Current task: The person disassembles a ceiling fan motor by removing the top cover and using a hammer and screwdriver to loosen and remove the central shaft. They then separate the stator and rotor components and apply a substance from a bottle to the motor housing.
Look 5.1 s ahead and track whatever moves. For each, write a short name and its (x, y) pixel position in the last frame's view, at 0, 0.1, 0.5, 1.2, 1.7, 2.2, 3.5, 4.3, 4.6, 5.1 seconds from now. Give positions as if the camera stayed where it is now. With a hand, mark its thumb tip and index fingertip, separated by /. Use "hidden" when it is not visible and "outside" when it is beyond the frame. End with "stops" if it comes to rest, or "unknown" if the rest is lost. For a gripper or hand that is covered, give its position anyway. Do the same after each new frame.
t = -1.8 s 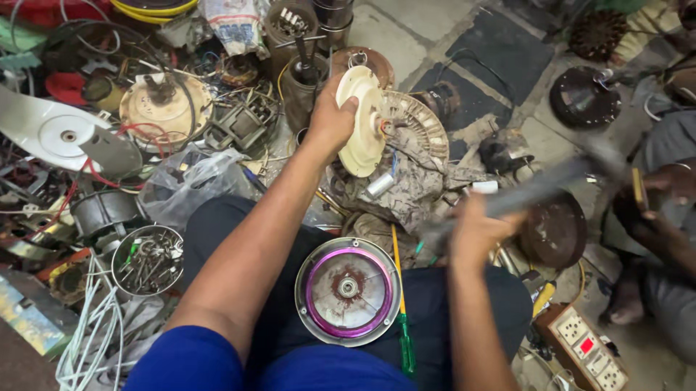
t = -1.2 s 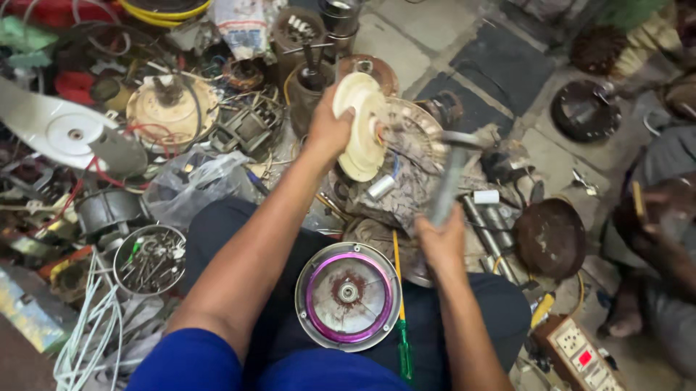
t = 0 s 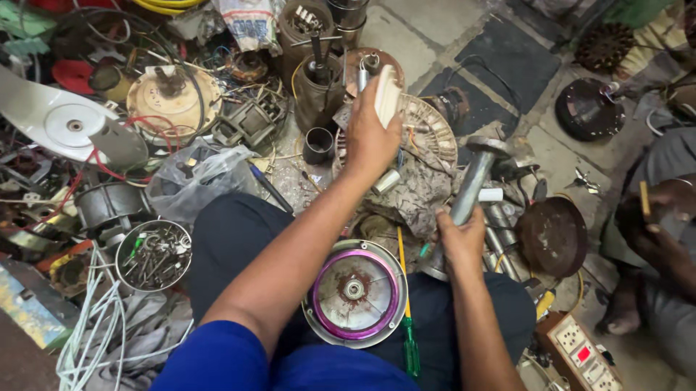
cream fan motor cover with stator: (386, 103) (382, 103) (400, 110) (373, 137) (370, 137) (371, 135) (359, 137) (396, 151) (400, 141) (385, 130)
flanged steel rod hammer: (464, 204) (465, 203) (459, 194) (430, 140) stops
left hand: (396, 119)/(372, 76) (394, 120)/(369, 73) (400, 130)/(396, 85) (367, 144)/(351, 108) (366, 145)/(350, 109) (363, 144)/(346, 109) (357, 137)/(350, 112) (392, 182)/(346, 134) (385, 170)/(371, 132) (377, 158)/(371, 127)
right hand: (439, 207)/(454, 205) (440, 209)/(455, 206) (442, 210)/(461, 188) (393, 175)/(410, 148) (388, 163)/(400, 152) (391, 167)/(403, 152) (423, 176)/(423, 155) (435, 173)/(427, 183) (432, 164)/(427, 177) (423, 151)/(419, 162)

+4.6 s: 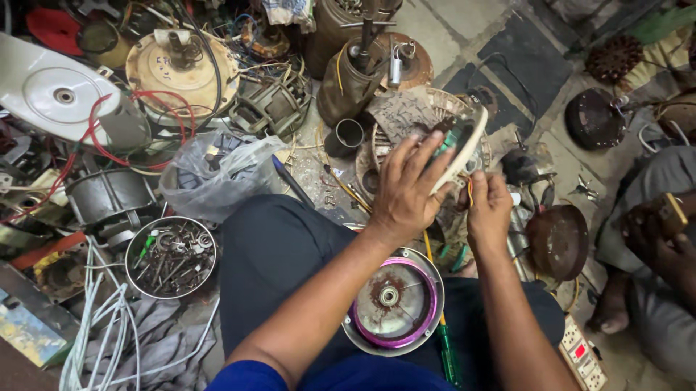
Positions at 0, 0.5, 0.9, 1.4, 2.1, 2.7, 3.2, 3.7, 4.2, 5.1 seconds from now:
cream fan motor cover with stator: (457, 150) (444, 137) (445, 133) (455, 132) (428, 138) (432, 134) (423, 131) (412, 130) (407, 126) (449, 145)
flanged steel rod hammer: (482, 148) (482, 148) (482, 148) (489, 176) (507, 195) (495, 224) (537, 217) (518, 207) (480, 206) (480, 157)
left hand: (450, 184)/(449, 146) (447, 173)/(449, 140) (450, 158)/(453, 123) (451, 143)/(450, 106) (421, 120)/(417, 94) (429, 118)/(425, 89) (422, 112)/(420, 85) (411, 108)/(403, 83) (404, 109)/(394, 83) (443, 171)/(437, 138)
right hand: (478, 172)/(469, 185) (471, 159)/(462, 168) (465, 163)/(459, 172) (496, 185)/(499, 181) (487, 199)/(496, 190) (470, 218)/(482, 212) (491, 213)/(512, 207) (482, 210)/(505, 196) (467, 210)/(494, 190) (479, 169)/(483, 158)

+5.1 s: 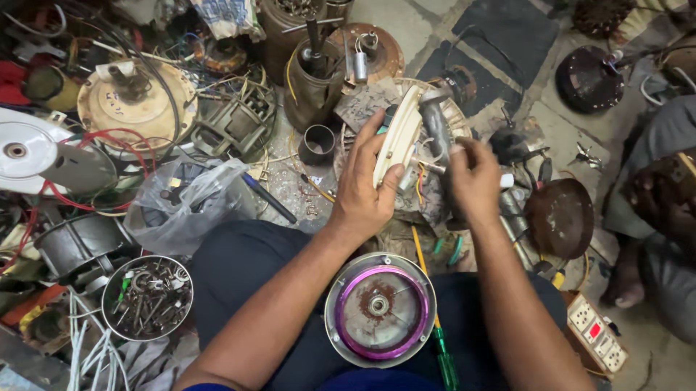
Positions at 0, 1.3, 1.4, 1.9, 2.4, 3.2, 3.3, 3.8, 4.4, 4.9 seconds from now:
cream fan motor cover with stator: (398, 136) (404, 135) (406, 136) (406, 133) (421, 140) (414, 135) (415, 134) (422, 135) (415, 140) (412, 138)
left hand: (398, 164)/(385, 130) (398, 163)/(388, 130) (398, 163)/(389, 129) (401, 162)/(391, 129) (432, 185)/(420, 129) (439, 203)/(421, 106) (441, 201)/(420, 105) (436, 181)/(410, 100) (407, 179)/(358, 109) (421, 192)/(370, 116)
right hand: (453, 153)/(457, 141) (427, 178)/(433, 157) (425, 178)/(432, 156) (419, 181)/(431, 153) (434, 166)/(433, 158) (436, 147)/(433, 136) (439, 150)/(436, 138) (443, 178)/(440, 155) (460, 167)/(460, 157) (461, 167)/(461, 157)

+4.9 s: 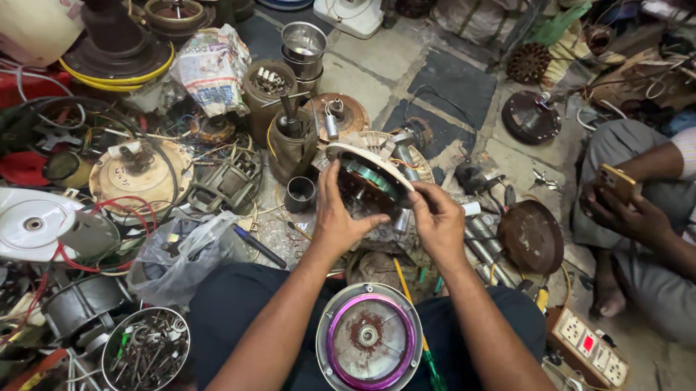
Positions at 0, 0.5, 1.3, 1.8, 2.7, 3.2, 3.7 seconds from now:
cream fan motor cover with stator: (370, 175) (386, 184) (383, 188) (381, 191) (396, 169) (385, 196) (380, 195)
oil bottle with red nozzle: hidden hidden outside outside (483, 198) (438, 170) (420, 173)
left hand: (386, 219)/(332, 162) (358, 179)/(354, 161) unknown
right hand: (413, 193)/(412, 184) (422, 204)/(422, 195) (586, 326)/(600, 317) outside (477, 221)/(506, 195) (461, 194)/(462, 171) (452, 192)/(439, 177)

